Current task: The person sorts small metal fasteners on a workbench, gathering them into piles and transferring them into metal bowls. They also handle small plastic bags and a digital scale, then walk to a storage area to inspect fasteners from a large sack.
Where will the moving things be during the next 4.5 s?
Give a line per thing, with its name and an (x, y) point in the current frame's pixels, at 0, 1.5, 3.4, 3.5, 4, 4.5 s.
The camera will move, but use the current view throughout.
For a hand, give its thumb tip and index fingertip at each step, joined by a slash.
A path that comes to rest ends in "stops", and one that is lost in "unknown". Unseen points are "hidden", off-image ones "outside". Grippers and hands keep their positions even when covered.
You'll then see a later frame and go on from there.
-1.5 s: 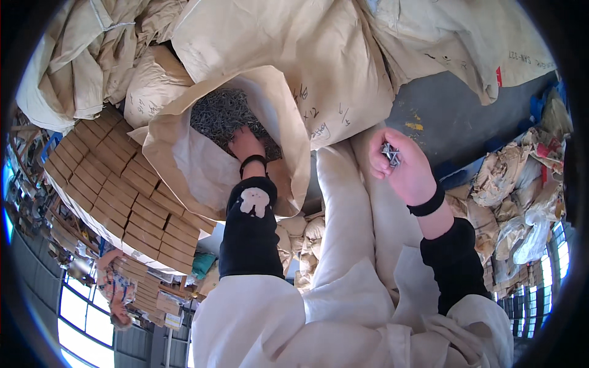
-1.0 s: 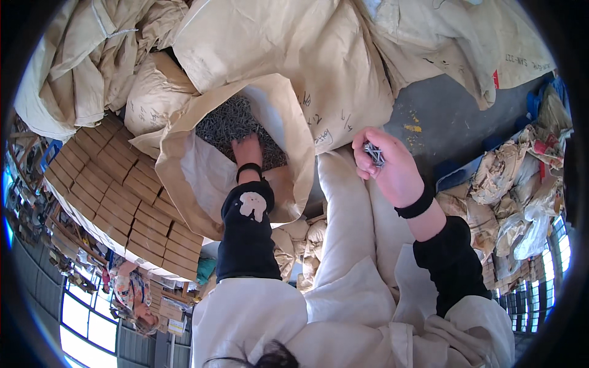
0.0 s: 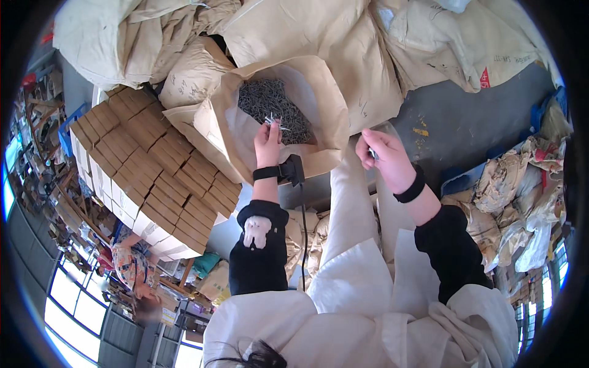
handful of metal fasteners: (373, 153) (358, 184) outside outside outside outside
small bunch of silver fasteners: (274, 122) (287, 162) outside outside outside outside
left hand: (275, 122)/(281, 122) (293, 165)/(297, 159) outside outside outside outside
right hand: (365, 130)/(363, 153) (355, 174)/(352, 192) outside outside outside outside

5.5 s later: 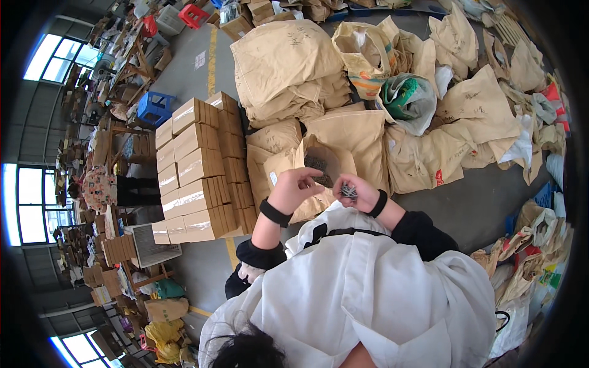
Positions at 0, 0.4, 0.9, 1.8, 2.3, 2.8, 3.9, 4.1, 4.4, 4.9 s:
handful of metal fasteners: (349, 191) (390, 197) (348, 207) (209, 256) (159, 250) (144, 260) (116, 224) (115, 216) (111, 185) (120, 146)
left hand: (323, 190)/(321, 176) (316, 179)/(308, 167) (317, 288)/(312, 287) (226, 302)/(224, 300) (199, 311)/(200, 312) (161, 296)/(160, 296) (116, 221)/(117, 219) (117, 210)/(118, 208) (114, 184)/(115, 182) (119, 148)/(121, 146)
right hand: (343, 173)/(339, 189) (390, 182)/(386, 195) (338, 195)/(343, 209) (202, 249)/(205, 257) (155, 245)/(157, 251) (142, 255)/(142, 260) (116, 218)/(115, 223) (115, 211)/(114, 215) (111, 180)/(110, 185) (121, 141)/(120, 144)

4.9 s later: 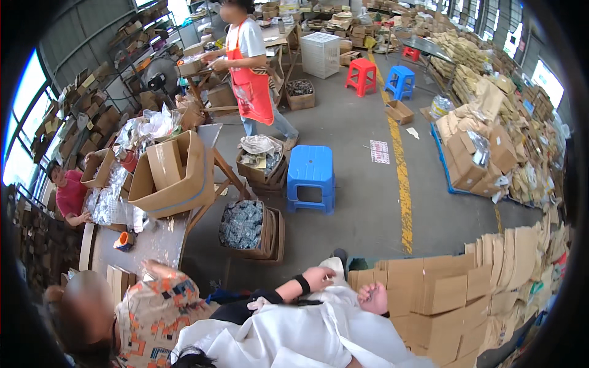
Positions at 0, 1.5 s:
handful of metal fasteners: (371, 293) (386, 78)
left hand: (332, 283)/(334, 277) (350, 86)/(348, 84)
right hand: (378, 280)/(374, 289) (382, 73)/(384, 75)

